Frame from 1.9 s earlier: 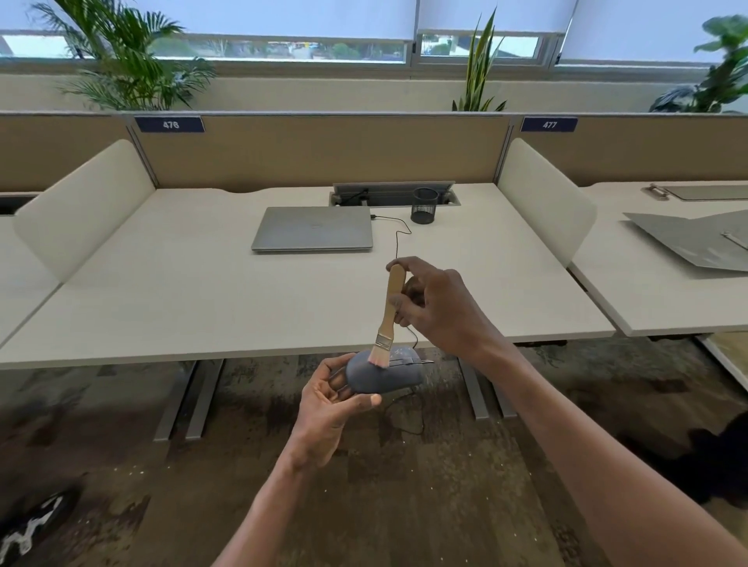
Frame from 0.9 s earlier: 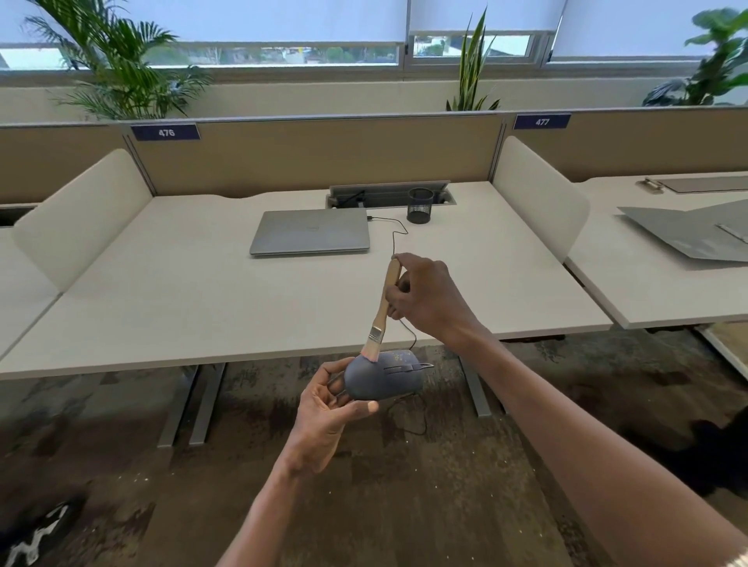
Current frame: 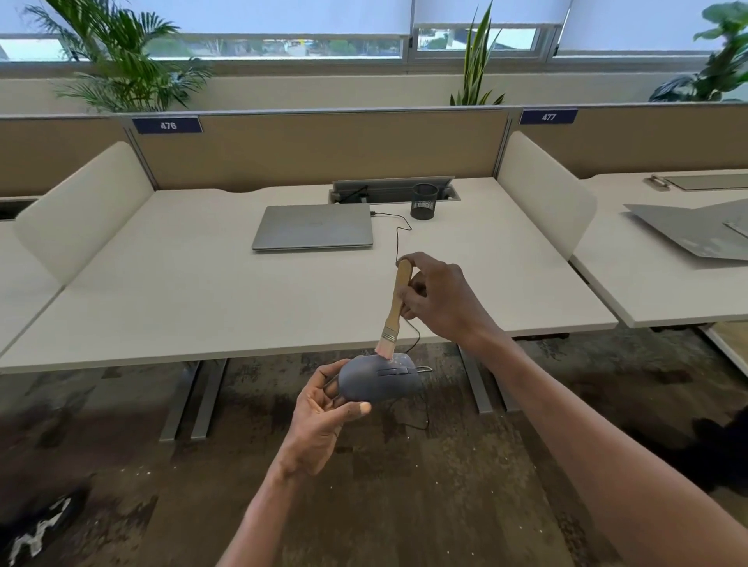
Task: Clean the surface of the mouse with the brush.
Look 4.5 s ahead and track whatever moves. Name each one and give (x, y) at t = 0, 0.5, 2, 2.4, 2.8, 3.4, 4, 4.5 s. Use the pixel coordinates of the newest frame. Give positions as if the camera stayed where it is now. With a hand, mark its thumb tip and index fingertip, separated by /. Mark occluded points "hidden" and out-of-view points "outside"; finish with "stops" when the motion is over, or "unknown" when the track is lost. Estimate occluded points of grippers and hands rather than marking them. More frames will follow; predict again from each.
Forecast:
dark blue-gray wired mouse: (379, 378) (375, 375) (371, 369) (371, 371) (375, 379) (375, 382) (370, 372) (363, 366)
small wooden-handled brush: (395, 310) (410, 307) (404, 308) (412, 312) (416, 312) (402, 315) (408, 317) (416, 321)
left hand: (370, 410)/(352, 365) (364, 411)/(346, 365) (362, 402)/(344, 359) (359, 405)/(343, 362) (361, 414)/(348, 367) (363, 420)/(348, 370) (360, 409)/(343, 362) (350, 401)/(336, 359)
right hand: (404, 288)/(399, 267) (423, 287)/(415, 265) (412, 289)/(411, 259) (419, 294)/(415, 265) (430, 294)/(420, 278) (414, 294)/(413, 266) (419, 297)/(418, 268) (427, 303)/(423, 278)

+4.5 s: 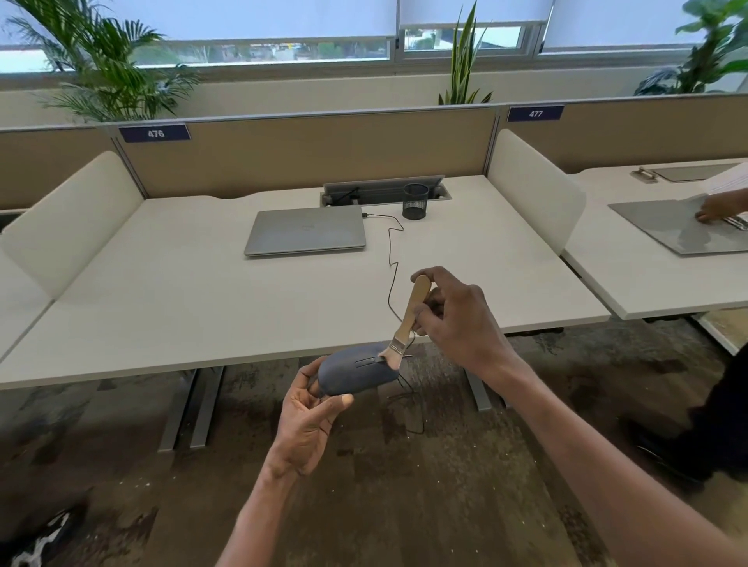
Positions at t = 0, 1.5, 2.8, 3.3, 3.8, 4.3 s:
dark blue-gray wired mouse: (358, 368) (373, 367) (355, 353) (356, 356) (358, 363) (363, 370)
small wooden-handled brush: (408, 321) (364, 310) (388, 340) (418, 332) (430, 319) (428, 314)
left hand: (346, 404)/(330, 363) (371, 399)/(348, 356) (342, 382)/(324, 348) (340, 385)/(322, 350) (341, 395)/(328, 356) (349, 404)/(333, 362)
right hand: (418, 302)/(413, 278) (371, 298)/(369, 293) (406, 335)/(386, 335) (429, 321)/(427, 315) (440, 303)/(441, 303) (438, 298)/(441, 299)

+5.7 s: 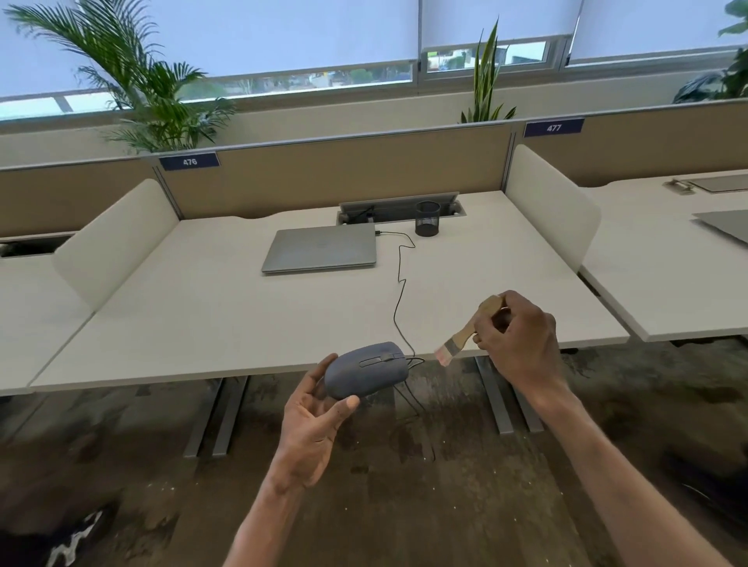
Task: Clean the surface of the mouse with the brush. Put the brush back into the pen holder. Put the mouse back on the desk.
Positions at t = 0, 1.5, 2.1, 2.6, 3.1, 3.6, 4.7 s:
dark blue-gray wired mouse: (366, 369) (399, 327) (397, 270) (423, 232) (436, 223) (437, 228) (433, 232)
small wooden-handled brush: (469, 330) (488, 297) (491, 246) (482, 194) (457, 173) (435, 191) (431, 206)
left hand: (354, 403)/(337, 358) (420, 350)/(371, 336) (418, 285)/(377, 278) (442, 242)/(409, 241) (452, 234)/(427, 229) (456, 235)/(428, 235) (452, 240)/(424, 238)
right hand: (482, 309)/(484, 309) (495, 287)/(499, 286) (502, 241)/(503, 238) (488, 193)/(488, 190) (465, 170)/(463, 172) (443, 181)/(434, 177) (435, 191)/(437, 185)

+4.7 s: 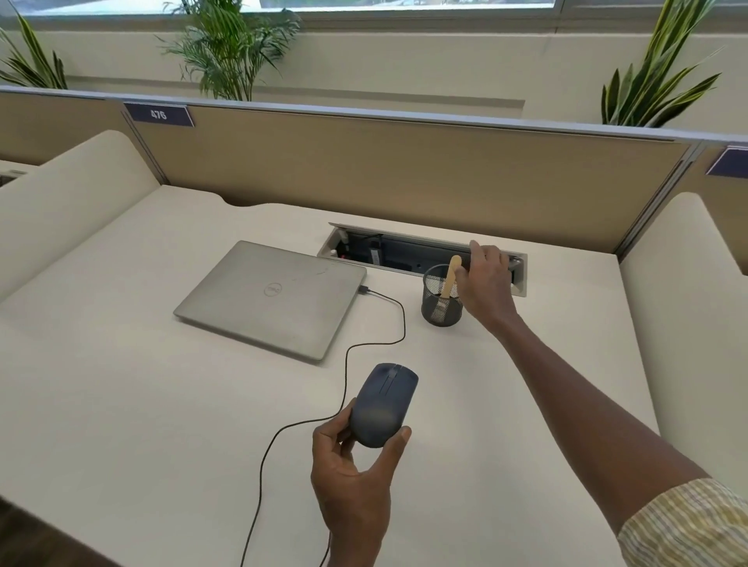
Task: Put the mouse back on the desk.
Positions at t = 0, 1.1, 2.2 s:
dark blue-gray wired mouse: (382, 403) (404, 432) (399, 465)
left hand: (413, 439)/(359, 411) (374, 452)/(375, 421) (371, 476)/(390, 478)
right hand: (463, 263)/(475, 248) (425, 443)/(422, 419) (420, 474)/(405, 469)

